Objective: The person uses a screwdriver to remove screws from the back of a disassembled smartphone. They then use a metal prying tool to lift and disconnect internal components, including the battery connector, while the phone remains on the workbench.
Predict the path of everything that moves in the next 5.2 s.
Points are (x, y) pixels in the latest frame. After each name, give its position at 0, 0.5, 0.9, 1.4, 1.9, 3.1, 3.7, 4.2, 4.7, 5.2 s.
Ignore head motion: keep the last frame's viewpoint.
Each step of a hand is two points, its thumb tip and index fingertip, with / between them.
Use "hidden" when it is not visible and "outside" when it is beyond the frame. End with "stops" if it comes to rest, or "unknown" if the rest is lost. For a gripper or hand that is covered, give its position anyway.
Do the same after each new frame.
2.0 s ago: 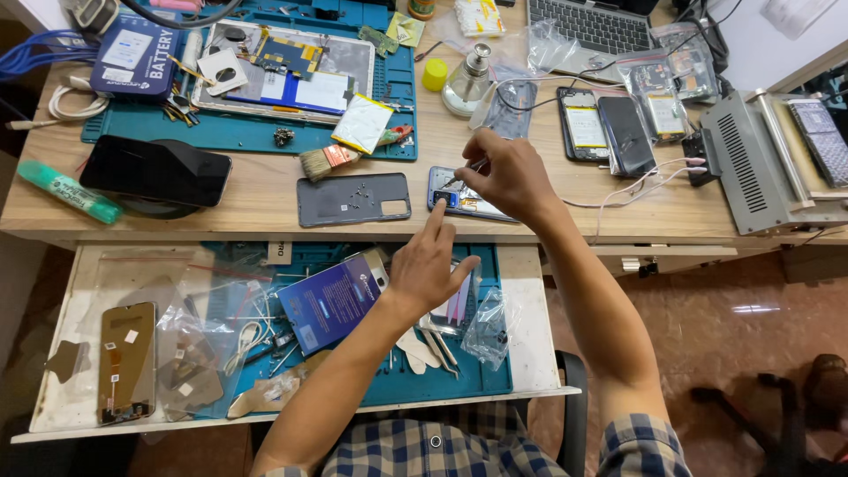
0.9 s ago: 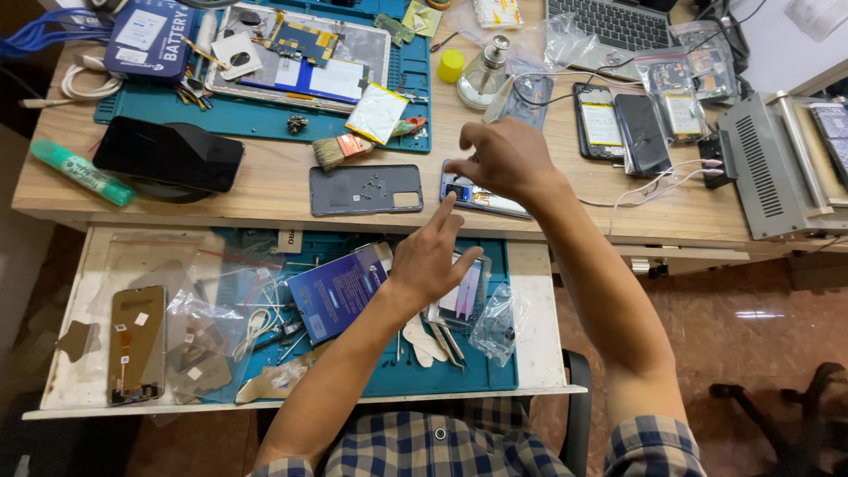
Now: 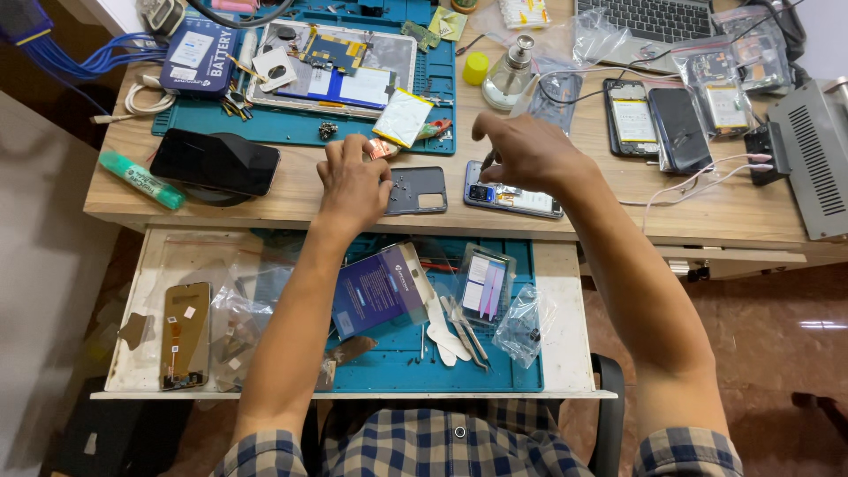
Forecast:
silver precision screwdriver with red cap: (489, 160) (488, 166) (493, 162) (489, 173) (526, 222) (611, 215) (602, 195) (597, 195) (578, 187) (584, 180)
left hand: (388, 186)/(382, 185) (379, 164)/(374, 167) (382, 183)/(374, 170) (423, 209)/(412, 194) (462, 212)/(449, 198) (522, 176)/(545, 176) (547, 248)/(540, 209) (545, 248)/(539, 211) (535, 259)/(538, 216) (376, 174)/(373, 169)
right hand: (482, 176)/(481, 146) (487, 167)/(495, 159) (490, 168)/(491, 150) (488, 167)/(499, 168) (522, 229)/(527, 215) (602, 214)/(612, 206) (587, 198)/(590, 190) (588, 196)/(589, 189) (562, 188)/(602, 186) (577, 191)/(576, 165)

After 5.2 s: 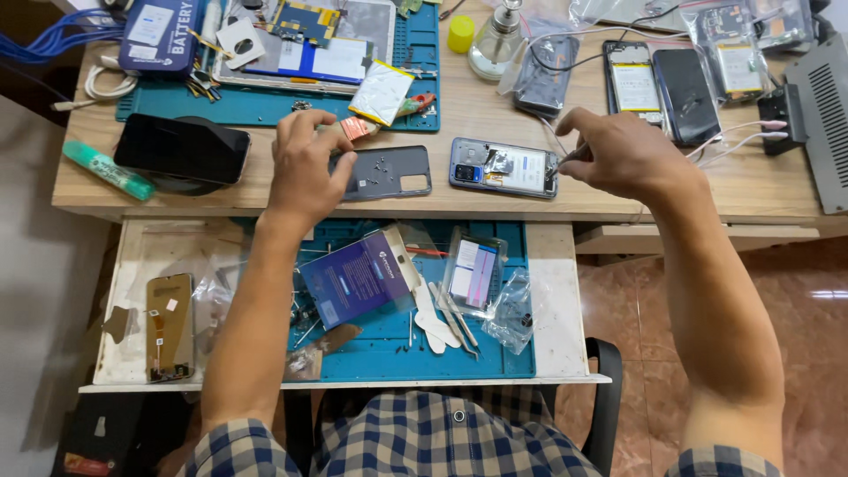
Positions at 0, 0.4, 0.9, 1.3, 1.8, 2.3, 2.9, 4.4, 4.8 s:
silver precision screwdriver with red cap: (574, 156) (569, 157) (568, 155) (571, 155) (564, 166) (575, 158) (571, 163) (602, 192) (596, 183)
left hand: (351, 156)/(347, 150) (371, 168)/(375, 167) (375, 170)/(384, 167) (375, 170)/(383, 170) (379, 171)/(377, 167) (384, 172)/(377, 171) (404, 170)/(408, 158) (545, 180)/(536, 150) (503, 161)/(522, 136)
right hand: (565, 168)/(566, 140) (558, 169)/(563, 139) (564, 163)/(567, 149) (564, 167)/(565, 146) (566, 158)/(587, 159) (568, 175)/(576, 156) (567, 164)/(582, 156) (592, 197)/(604, 184) (592, 185)/(599, 172)

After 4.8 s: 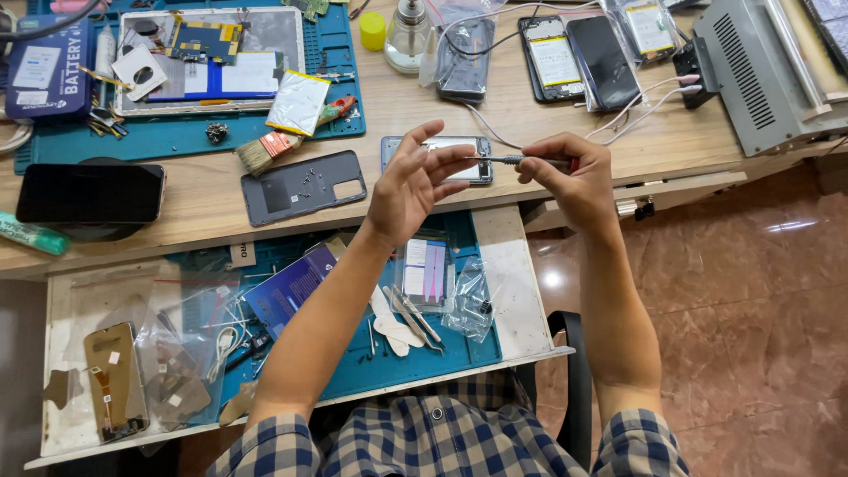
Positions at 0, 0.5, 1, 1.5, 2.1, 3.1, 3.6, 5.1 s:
silver precision screwdriver with red cap: (522, 160) (519, 142) (513, 140) (494, 138) (500, 124) (503, 133) (502, 135) (495, 139)
left hand: (422, 153)/(441, 124) (472, 227)/(469, 182) (470, 227)/(470, 182) (469, 228)/(467, 183) (465, 229)/(463, 187) (301, 198)/(305, 198) (302, 193)/(303, 198) (281, 155)/(279, 161)
right hand: (519, 163)/(523, 149) (513, 144)/(512, 136) (507, 144)/(505, 136) (480, 135)/(512, 123) (499, 137)/(491, 110) (488, 140)/(511, 128) stops

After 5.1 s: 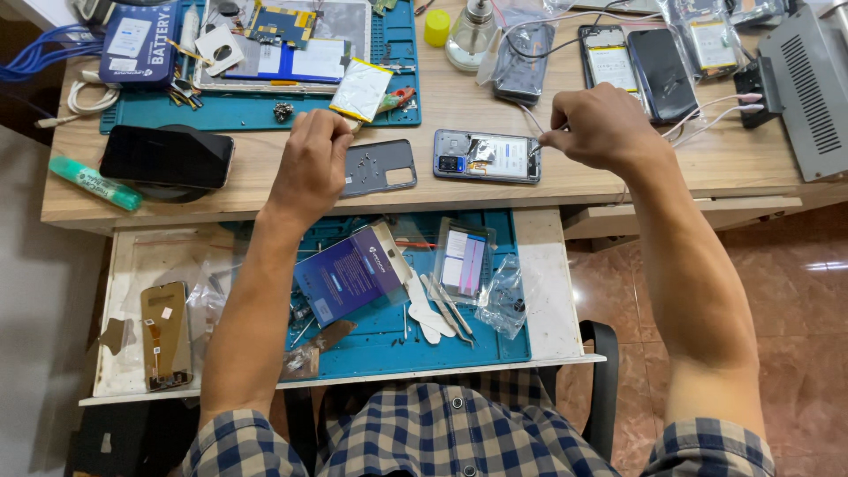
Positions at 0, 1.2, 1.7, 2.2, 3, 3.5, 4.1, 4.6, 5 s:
silver precision screwdriver with red cap: (549, 140) (562, 178) (571, 171) (584, 151) (573, 148) (563, 145) stops
left hand: (345, 136)/(343, 141) (501, 169)/(488, 150) (473, 146)/(492, 141) (509, 192)/(516, 174) (509, 192)/(513, 175) (360, 141)/(355, 142) (359, 166)/(353, 165) (352, 157)/(343, 162) (359, 145)/(353, 142)
right hand: (543, 141)/(563, 133) (553, 184)/(564, 173) (563, 175)/(572, 163) (572, 158)/(575, 145) (564, 159)/(566, 142) (558, 147)/(562, 133) (551, 152)/(560, 129) (565, 155)/(567, 135) (558, 154)/(564, 134)

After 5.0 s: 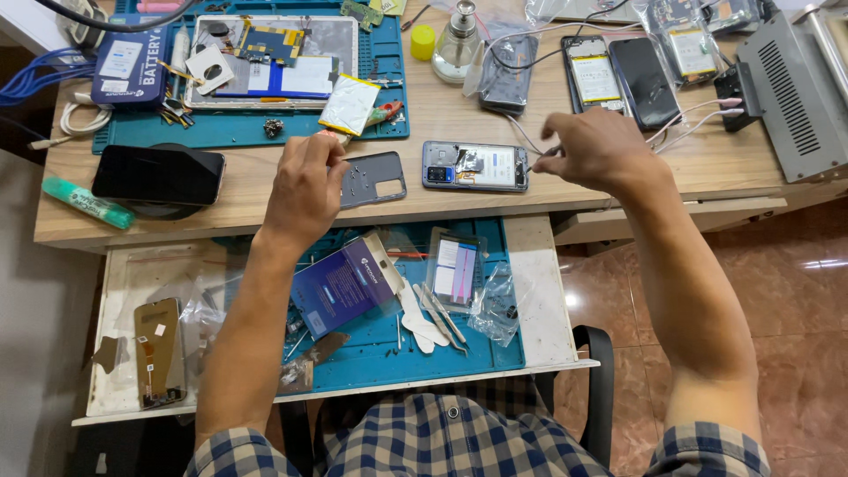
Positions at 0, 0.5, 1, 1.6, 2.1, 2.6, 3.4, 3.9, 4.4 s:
silver precision screwdriver with red cap: (549, 155) (553, 151) (555, 148) (556, 176) (568, 162) (565, 153) (562, 150) (545, 149) (541, 151)
left hand: (346, 161)/(339, 158) (389, 171)/(383, 166) (475, 160)/(457, 141) (491, 165)/(475, 144) (507, 180)/(483, 141) (498, 204)/(495, 181) (498, 205)/(495, 179) (493, 205)/(492, 171) (334, 185)/(333, 181)
right hand: (542, 164)/(547, 144) (540, 165)/(548, 140) (546, 156)/(550, 138) (550, 177)/(557, 166) (560, 165)/(567, 152) (555, 155)/(555, 147) (551, 156)/(551, 147) (534, 150)/(547, 143) (539, 144)/(558, 142)

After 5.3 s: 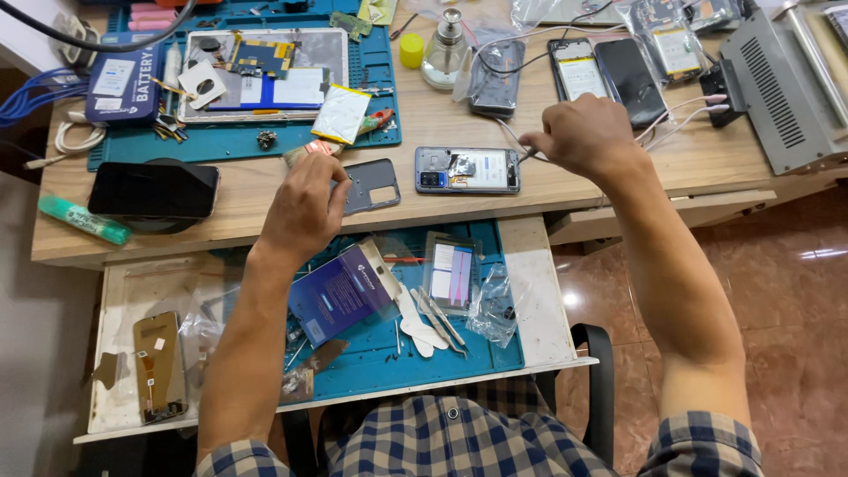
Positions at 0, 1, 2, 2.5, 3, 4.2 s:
silver precision screwdriver with red cap: (533, 151) (538, 151) (545, 182) (551, 148) (547, 150) (551, 163)
left hand: (347, 181)/(342, 185) (470, 205)/(465, 196) (472, 172)/(462, 150) (507, 227)/(499, 190) (506, 226)/(499, 188) (494, 167)/(495, 161)
right hand: (530, 142)/(551, 141) (528, 152)/(549, 147) (536, 188)/(541, 173) (545, 152)/(544, 147) (541, 153)/(537, 146) (547, 164)/(550, 153)

